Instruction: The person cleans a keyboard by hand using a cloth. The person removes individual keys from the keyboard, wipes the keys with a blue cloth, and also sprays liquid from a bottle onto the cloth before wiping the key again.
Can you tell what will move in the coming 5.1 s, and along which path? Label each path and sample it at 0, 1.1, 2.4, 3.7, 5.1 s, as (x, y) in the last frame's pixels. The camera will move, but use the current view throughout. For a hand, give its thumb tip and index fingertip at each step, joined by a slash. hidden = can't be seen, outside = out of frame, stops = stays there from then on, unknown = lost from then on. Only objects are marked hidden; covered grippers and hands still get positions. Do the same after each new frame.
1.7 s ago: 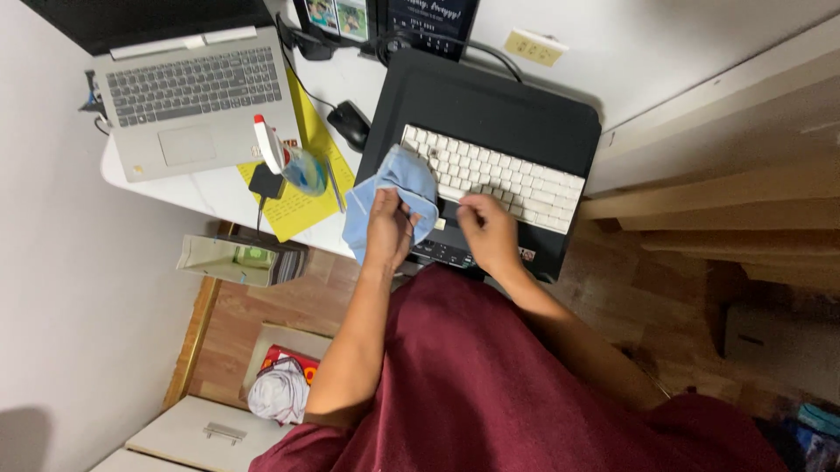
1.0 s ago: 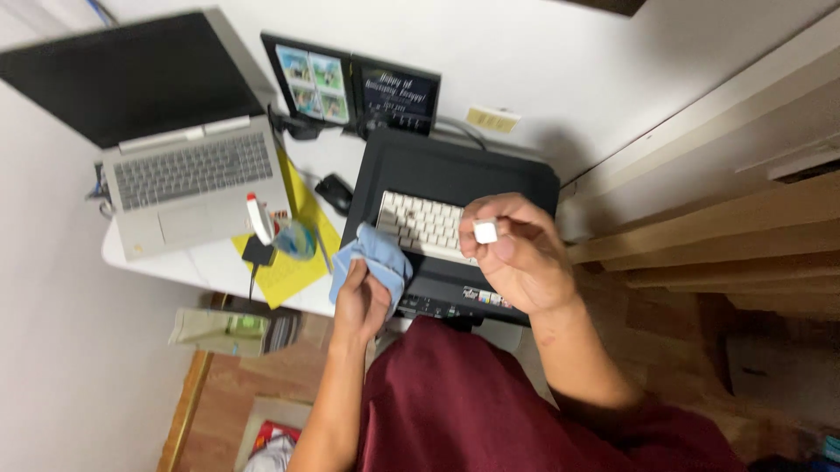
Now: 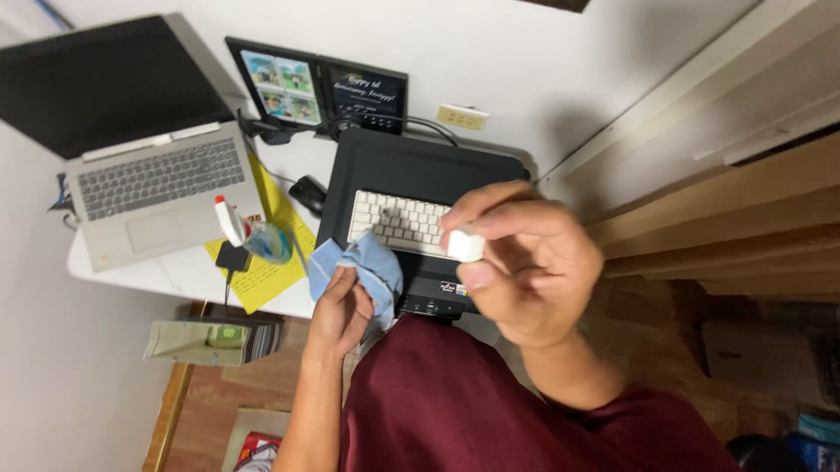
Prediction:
blue cloth: (364, 270) (375, 270) (378, 268) (382, 273) (392, 315)
white keycap: (465, 245) hidden (402, 279) hidden hidden
left hand: (349, 267)/(361, 255) (388, 273)/(402, 269) (381, 276)/(404, 260) (395, 272)/(408, 274) (389, 292)/(405, 296)
right hand: (466, 264)/(479, 223) (405, 285)/(405, 260) (405, 291)/(405, 264) (419, 280)/(398, 256) (413, 308)/(404, 289)

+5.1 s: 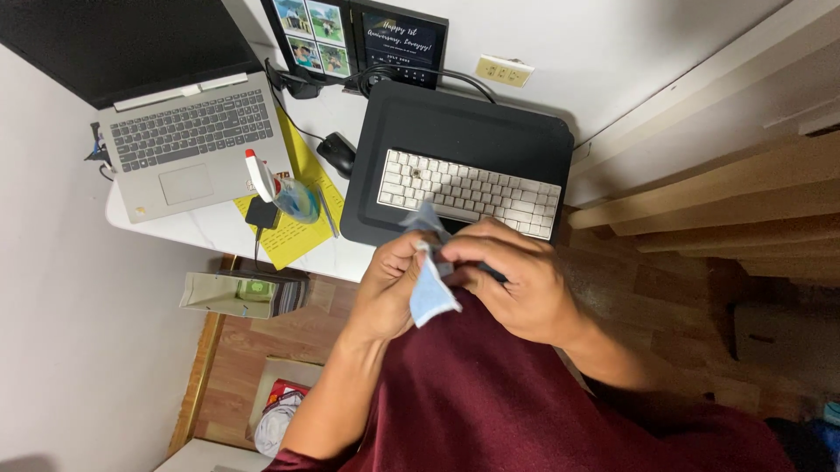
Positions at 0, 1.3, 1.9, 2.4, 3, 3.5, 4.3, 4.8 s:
blue cloth: (429, 278) (439, 263) (445, 270) (450, 274) (452, 279) (450, 270) (442, 303) (430, 282)
white keycap: hidden hidden hidden (453, 242) (449, 232) (446, 224) (439, 257) (423, 202)
left hand: (427, 254)/(443, 259) (432, 248)/(452, 258) (430, 238)/(449, 259) (438, 251)/(452, 243) (426, 244)/(444, 246) (426, 235)/(451, 234) (438, 271)/(454, 277) (429, 246)/(434, 264)
right hand: (453, 271)/(446, 251) (466, 260)/(450, 239) (464, 262)/(457, 250) (463, 265)/(462, 229) (466, 260)/(443, 232) (455, 251)/(450, 221) (460, 284)/(453, 260) (449, 272)/(442, 248)

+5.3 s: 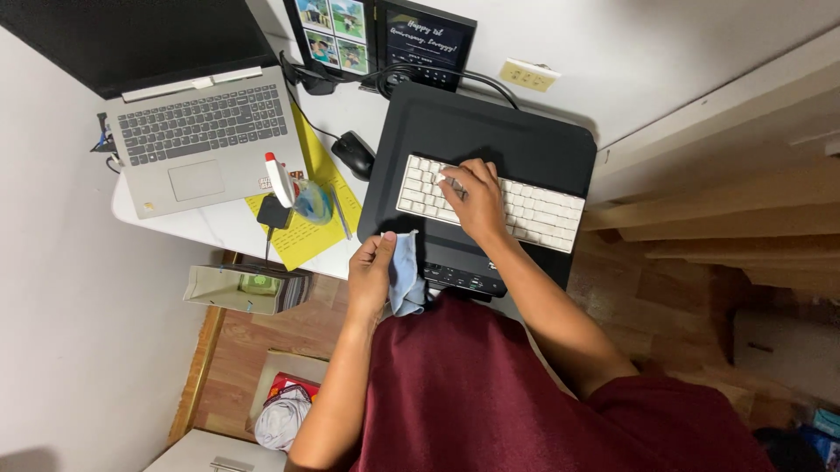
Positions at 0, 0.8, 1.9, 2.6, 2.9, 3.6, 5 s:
blue cloth: (406, 275) (393, 270) (387, 282) (413, 243) (471, 260) (438, 253) (489, 299)
white keycap: hidden hidden hidden (464, 261) (488, 250) (485, 356) (520, 284)
left hand: (389, 235)/(396, 256) (383, 229)/(382, 255) (376, 247)/(386, 262) (409, 235)/(422, 231) (465, 243)/(466, 236) (429, 238)/(427, 236) (511, 291)/(511, 283)
right hand: (443, 185)/(444, 173) (443, 203)/(444, 183) (429, 186)/(433, 180) (471, 269)/(467, 255) (494, 258)/(489, 244) (487, 361)/(496, 347) (520, 289)/(523, 270)

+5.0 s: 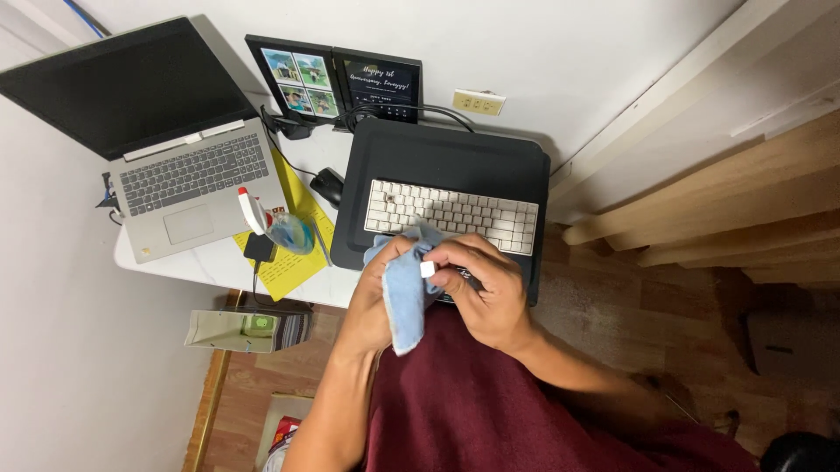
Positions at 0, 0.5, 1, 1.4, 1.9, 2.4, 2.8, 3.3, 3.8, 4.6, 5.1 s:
blue cloth: (406, 286) (422, 279) (424, 285) (425, 279) (421, 279) (446, 288) (423, 275) (423, 289) (427, 287) (431, 280) (430, 290)
white keycap: (428, 269) hidden hidden hidden (437, 257) (440, 254) (442, 252) (448, 272) (447, 270) (445, 259) (446, 262)
left hand: (425, 278)/(425, 270) (429, 280)/(427, 275) (423, 257)/(430, 256) (423, 251)/(435, 248) (424, 249)/(446, 241) (440, 253)/(445, 257) (439, 251)/(444, 257) (436, 262)/(444, 277) (432, 261)/(439, 278) (433, 273)/(432, 270) (433, 280)/(440, 276)
right hand: (430, 274)/(429, 255) (440, 266)/(435, 246) (436, 273)/(429, 254) (444, 262)/(434, 242) (442, 268)/(440, 244) (449, 265)/(448, 237) (444, 263)/(443, 243) (450, 273)/(451, 260) (451, 274)/(450, 263) (451, 258)/(447, 252) (447, 278)/(444, 259)

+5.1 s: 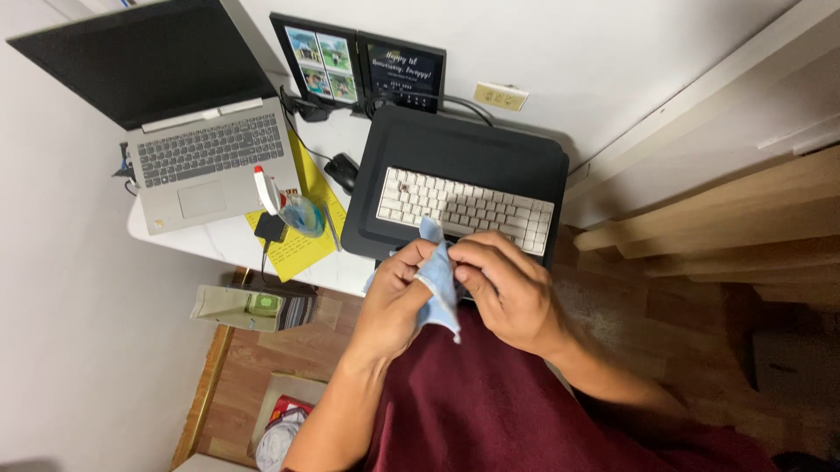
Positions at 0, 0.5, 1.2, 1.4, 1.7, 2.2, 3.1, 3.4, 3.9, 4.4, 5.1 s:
blue cloth: (437, 279) (440, 272) (434, 269) (430, 268) (426, 275) (428, 262) (366, 257) (367, 259) (368, 256) (371, 258) (379, 247)
white keycap: (455, 252) (456, 256) (448, 265) (445, 268) (442, 275) (440, 243) (405, 177) (404, 178) hidden hidden hidden
left hand: (440, 269)/(447, 266) (442, 267)/(450, 261) (437, 263)/(449, 258) (435, 265)/(447, 266) (441, 268)/(446, 271) (428, 250)/(441, 247) (363, 244)/(373, 247) (362, 241)/(371, 243) (365, 240)/(374, 243) (369, 240)/(375, 244) (379, 231)/(385, 238)
right hand: (455, 269)/(453, 249) (453, 266)/(467, 256) (453, 276)/(454, 255) (447, 282)/(447, 249) (444, 285)/(445, 259) (442, 256)/(442, 233) (402, 186)/(405, 178) (403, 187)/(404, 180) (401, 198)/(401, 185) (399, 186)/(398, 180) (397, 183)/(383, 181)

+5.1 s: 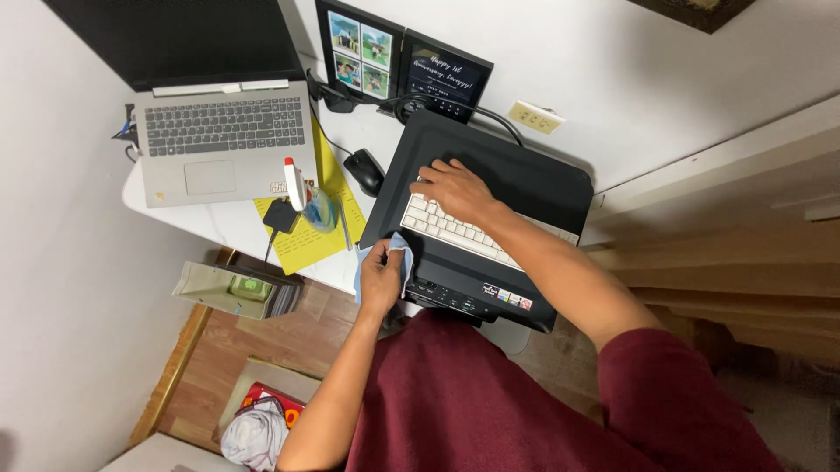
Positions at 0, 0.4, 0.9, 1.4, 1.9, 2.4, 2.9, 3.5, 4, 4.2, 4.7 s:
blue cloth: (398, 260) (397, 264) (418, 265) (423, 295) (487, 331) (569, 376) (523, 383) (481, 382) (510, 405) (502, 384) (510, 386)
white keycap: hidden (415, 184) (439, 242) (474, 301) (521, 336) (582, 416) (583, 458) (565, 436) (551, 420) stops
left hand: (400, 244)/(405, 250) (396, 251)/(406, 254) (418, 248)/(430, 238) (460, 293)/(471, 298) (498, 325)/(506, 321) (570, 377)/(559, 373) (491, 337)/(473, 320) (497, 379)/(506, 378) (520, 402)/(528, 392) (518, 392)/(536, 390) (529, 393)/(542, 387)
right hand: (426, 197)/(411, 193) (423, 189)/(410, 180) (449, 254)/(442, 227) (476, 315)/(474, 290) (515, 351)/(529, 319) (583, 442)/(577, 409) outside/(582, 452) (533, 419)/(530, 402) (538, 425)/(540, 404) (537, 426)/(544, 402) (540, 437)/(548, 400)

